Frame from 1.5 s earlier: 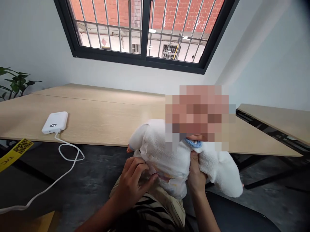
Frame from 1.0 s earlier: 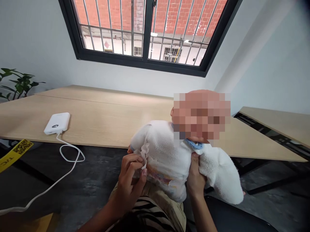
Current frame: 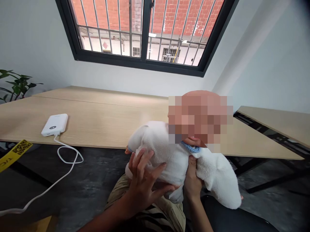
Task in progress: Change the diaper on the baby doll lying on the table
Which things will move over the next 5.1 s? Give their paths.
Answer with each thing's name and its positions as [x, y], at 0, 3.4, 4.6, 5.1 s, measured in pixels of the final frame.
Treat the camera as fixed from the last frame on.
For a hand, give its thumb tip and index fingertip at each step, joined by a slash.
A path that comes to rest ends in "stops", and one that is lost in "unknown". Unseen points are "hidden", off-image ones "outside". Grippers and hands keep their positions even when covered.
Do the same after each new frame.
white disposable diaper: [172, 193] [175, 200] [163, 188] [162, 184]
left hand: [169, 182]/[162, 169] [142, 222]/[153, 200] [133, 163]/[132, 165] unknown

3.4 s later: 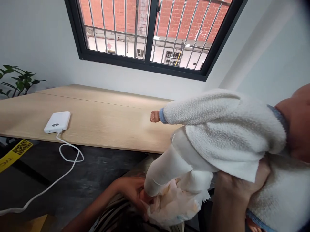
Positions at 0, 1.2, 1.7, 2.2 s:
white disposable diaper: [175, 205] [163, 192] [163, 187] [163, 178]
left hand: [142, 226]/[153, 203] [133, 165]/[132, 167] unknown

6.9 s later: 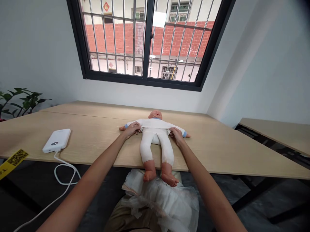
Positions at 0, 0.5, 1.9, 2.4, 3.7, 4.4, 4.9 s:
left hand: [142, 128]/[140, 127] [142, 129]/[140, 126] [143, 132]/[141, 129] [146, 134]/[143, 131] [144, 136]/[145, 127] [146, 131]/[146, 127] [144, 132]/[144, 131]
right hand: [169, 128]/[170, 130] [169, 130]/[170, 129] [168, 134]/[167, 131] [166, 136]/[166, 135] [165, 135]/[163, 129] [164, 133]/[164, 129] [165, 133]/[164, 132]

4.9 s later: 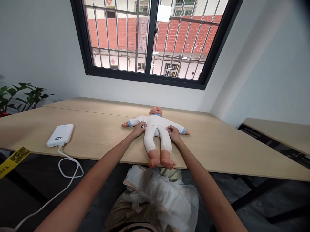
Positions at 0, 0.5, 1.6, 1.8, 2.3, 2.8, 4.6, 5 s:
white disposable diaper: [162, 194] [162, 194] [162, 194] [162, 194] [159, 198] [159, 197] [167, 170] [198, 183]
left hand: [146, 130]/[146, 128] [145, 130]/[145, 129] [142, 124]/[142, 123] [142, 154]/[139, 159] unknown
right hand: [167, 131]/[166, 130] [168, 131]/[166, 130] [170, 132]/[169, 128] [178, 150]/[176, 147] [159, 184]/[151, 177] [157, 171]/[155, 173] [184, 145]/[178, 144] [195, 156]/[194, 155]

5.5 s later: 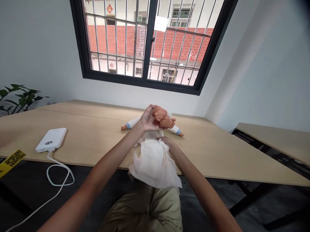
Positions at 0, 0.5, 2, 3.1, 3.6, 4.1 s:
white disposable diaper: [168, 170] [151, 157] [151, 153] [153, 149] stops
left hand: [157, 105]/[159, 114] [153, 120]/[149, 129] [146, 140]/[153, 148] [150, 138]/[155, 146] unknown

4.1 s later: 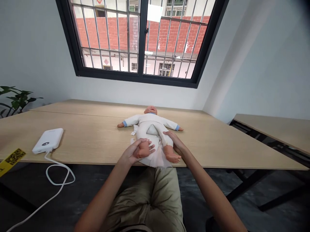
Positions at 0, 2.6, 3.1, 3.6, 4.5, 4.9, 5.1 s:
white disposable diaper: [154, 145] [151, 127] [150, 130] stops
left hand: [146, 140]/[148, 139] [136, 115]/[137, 117] [166, 140]/[169, 132] [166, 134]/[165, 129] [163, 125]/[162, 125] [161, 121]/[158, 124] [159, 121]/[156, 123]
right hand: [164, 132]/[163, 131] [168, 120]/[169, 122] [169, 123]/[169, 124] [167, 121]/[167, 122] [162, 122]/[162, 119] [162, 120]/[162, 118] [162, 122]/[160, 120]

